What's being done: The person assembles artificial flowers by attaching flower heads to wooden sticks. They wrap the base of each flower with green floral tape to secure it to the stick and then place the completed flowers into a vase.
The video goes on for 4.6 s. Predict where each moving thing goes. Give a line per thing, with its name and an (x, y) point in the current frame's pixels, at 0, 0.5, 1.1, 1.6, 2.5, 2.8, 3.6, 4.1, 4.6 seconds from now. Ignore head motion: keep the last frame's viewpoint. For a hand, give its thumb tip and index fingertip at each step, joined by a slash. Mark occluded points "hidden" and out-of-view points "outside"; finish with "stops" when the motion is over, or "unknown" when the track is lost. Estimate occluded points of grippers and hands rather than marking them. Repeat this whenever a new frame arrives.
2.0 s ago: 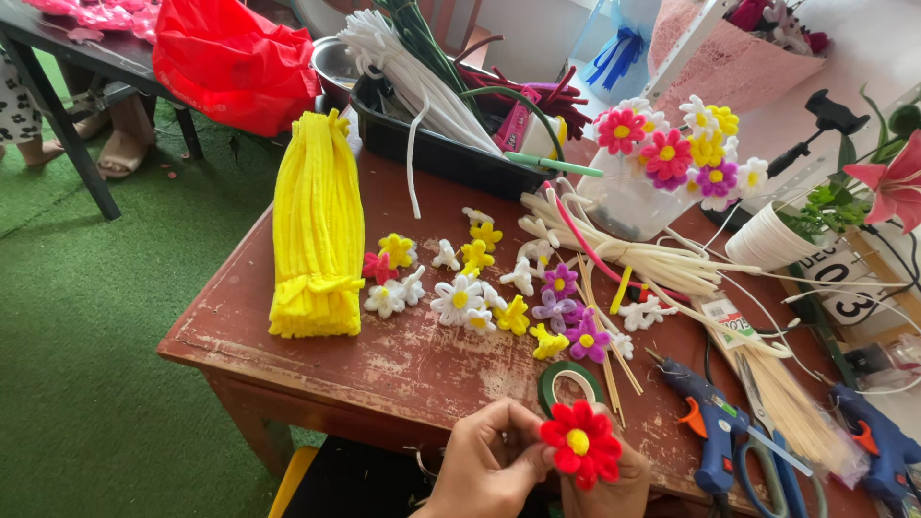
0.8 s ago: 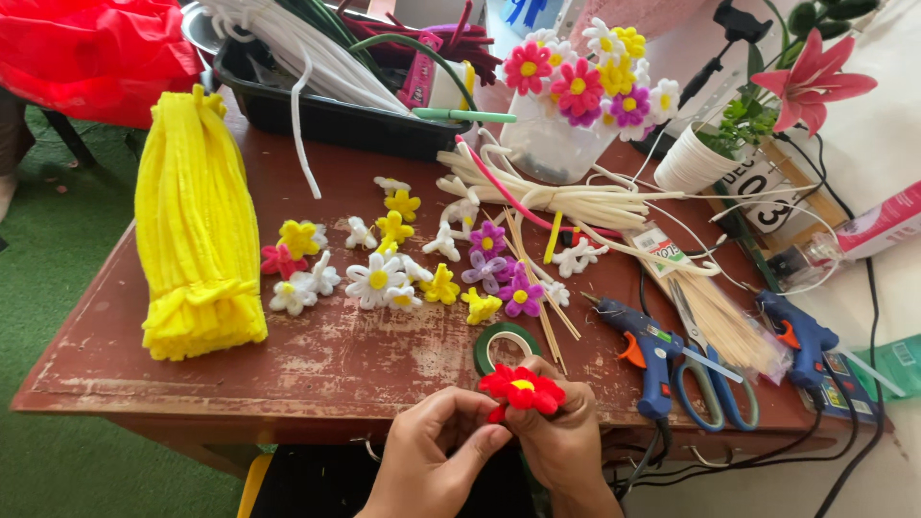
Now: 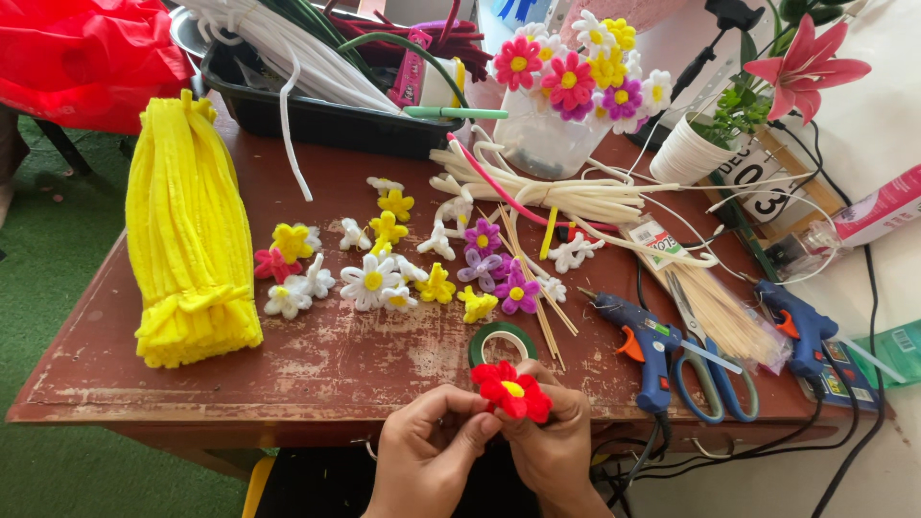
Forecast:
red pipe-cleaner flower on a stick: (512, 391) (518, 387) (527, 392) (527, 380) (523, 363) (532, 347) (527, 342) (463, 325) (441, 335)
left hand: (497, 417)/(491, 417) (499, 416)/(494, 414) (499, 418)/(497, 423) (491, 413)/(497, 421) (495, 411)/(495, 407) (491, 407)/(478, 408) (472, 402)/(463, 396) (424, 394)/(418, 385) (404, 405)/(394, 371)
right hand: (500, 412)/(503, 409) (503, 402)/(507, 414) (502, 416)/(508, 412) (494, 418)/(508, 412) (494, 391)/(495, 389) (493, 388)/(495, 383) (485, 408)/(492, 399) (466, 405)/(465, 380) (480, 387)/(474, 362)

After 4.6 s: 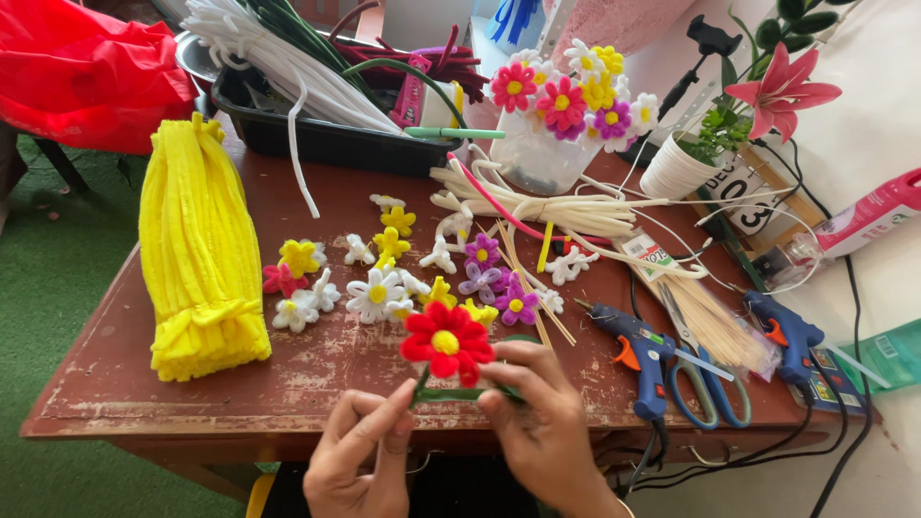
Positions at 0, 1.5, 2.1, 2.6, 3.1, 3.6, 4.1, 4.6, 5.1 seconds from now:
red pipe-cleaner flower on a stick: (446, 344) (518, 365) (533, 364) (459, 351) (350, 293) (375, 278) (429, 314) (482, 354) (521, 343)
green floral tape roll: (515, 366) (515, 366) (515, 366) (515, 366) (503, 383) (527, 384) (533, 380) stops
left hand: (412, 412)/(402, 379) (473, 454)/(464, 435) (475, 453)/(467, 436) (413, 423)/(404, 396) (343, 395)/(320, 365) (364, 393)/(344, 353) (396, 417)/(392, 380) (416, 438)/(409, 411) (439, 449)/(437, 449)
right hand: (485, 393)/(478, 370) (481, 426)/(475, 429) (475, 433)/(474, 435) (461, 417)/(450, 406) (473, 408)/(473, 361) (464, 385)/(446, 360) (403, 422)/(406, 414) (436, 443)/(415, 430) (448, 445)/(427, 423)

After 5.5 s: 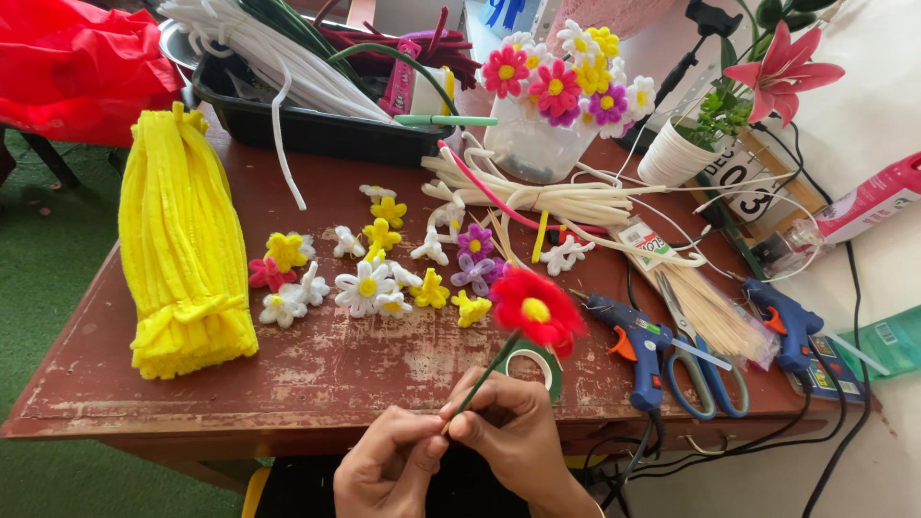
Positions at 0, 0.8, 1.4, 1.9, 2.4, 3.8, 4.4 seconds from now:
red pipe-cleaner flower on a stick: (535, 311) (506, 283) (491, 293) (482, 302) (422, 271) (494, 441) (483, 477)
left hand: (443, 434)/(437, 424) (439, 421)/(430, 401) (432, 414)/(441, 384) (424, 410)/(426, 403) (387, 391)/(408, 391) outside/(434, 462) outside/(420, 464)
right hand: (450, 422)/(450, 420) (446, 412)/(431, 405) (439, 415)/(440, 415) (433, 410)/(435, 422) (505, 345)/(522, 282) (502, 415)/(489, 411) (491, 447)/(470, 444)

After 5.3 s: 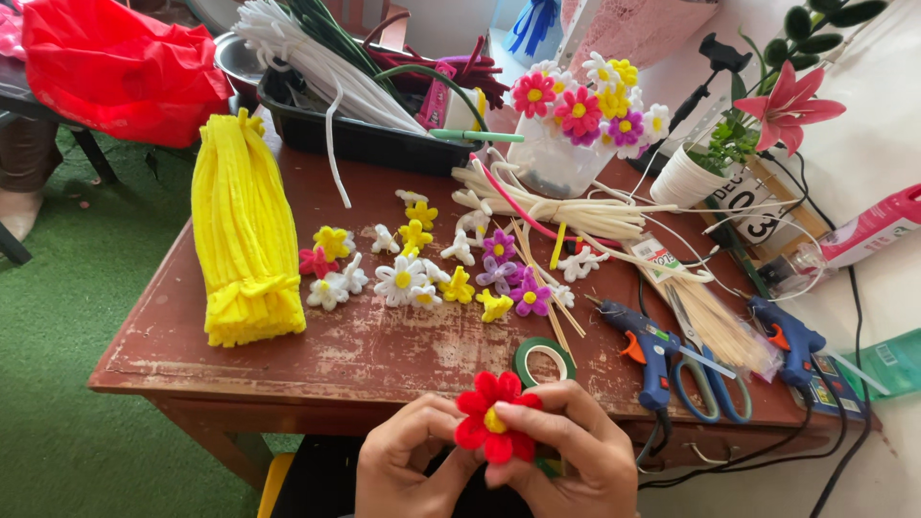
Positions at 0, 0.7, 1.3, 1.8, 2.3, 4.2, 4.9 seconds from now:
red pipe-cleaner flower on a stick: (497, 419) (481, 420) (494, 442) (509, 442) (846, 11) (615, 57) (615, 57)
left hand: (495, 442)/(482, 447) (474, 440)/(457, 440) (490, 452)/(474, 458) (498, 450)/(496, 452) (452, 358)/(432, 367) (446, 361)/(435, 347) (487, 418)/(474, 412)
right hand: (482, 466)/(500, 406) (588, 498)/(620, 434) (503, 447)/(535, 393) (511, 465)/(501, 454) (813, 2)/outside (581, 414)/(583, 384) (533, 401)/(539, 380)

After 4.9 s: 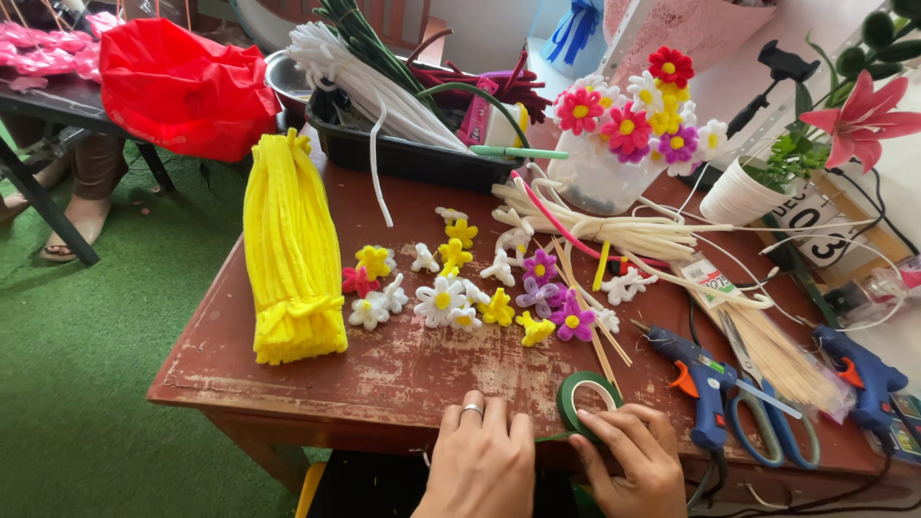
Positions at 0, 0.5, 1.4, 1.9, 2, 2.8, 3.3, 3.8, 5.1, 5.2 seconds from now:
green floral tape roll: (590, 404) (610, 401) stops
thin wooden stick: hidden hidden hidden hidden hidden (510, 414) (486, 467) (489, 457) (411, 516) (412, 514)
left hand: (524, 448)/(511, 440) (458, 437)/(451, 437) (546, 368)/(523, 375) (634, 354)/(628, 359) (647, 357)/(639, 354) (512, 417)/(516, 397) (517, 430)/(533, 414) (532, 438)/(530, 423) outside/(533, 515) (546, 514)/(536, 509)
right hand: (574, 433)/(581, 412) (588, 425)/(598, 404) (580, 471)/(582, 478) (587, 495)/(584, 488) (589, 492)/(587, 484) (555, 429)/(554, 431) (541, 416)/(542, 427) (538, 427)/(537, 434) (550, 517)/(552, 516) (552, 514)/(558, 513)

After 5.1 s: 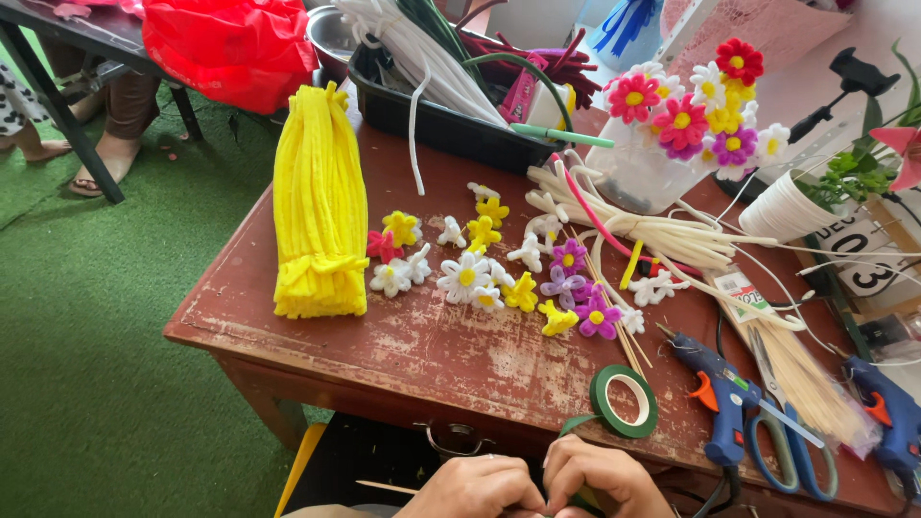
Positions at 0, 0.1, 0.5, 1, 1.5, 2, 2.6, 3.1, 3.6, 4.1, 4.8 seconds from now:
thin wooden stick: (410, 491) (412, 490) (508, 507) (510, 493) (512, 480) (514, 467) (494, 432) (522, 444) hidden hidden (456, 488)
white pipe-cleaner flower head: (525, 252) (525, 252) (525, 252) (525, 252) (525, 252) (525, 252) (544, 283) (565, 318) (566, 388) (581, 402) (591, 430)
left hand: (545, 513)/(533, 508) (548, 509)/(538, 502) (561, 513)/(553, 503) (560, 507)/(560, 489) (558, 503)/(557, 498) (513, 431)/(517, 415) (510, 268)/(518, 263) (566, 337)/(557, 332) (558, 407)/(552, 405) (574, 442)/(565, 432) (577, 438)/(574, 436)
right hand: (555, 512)/(555, 511) (558, 510)/(562, 509) (574, 504)/(574, 501) (570, 498)/(564, 491) (571, 502)/(560, 489) (590, 417)/(586, 435) (581, 401)/(577, 407) (602, 410)/(587, 408) (561, 413)/(569, 416) (569, 434)/(587, 426) (571, 448)/(573, 439)

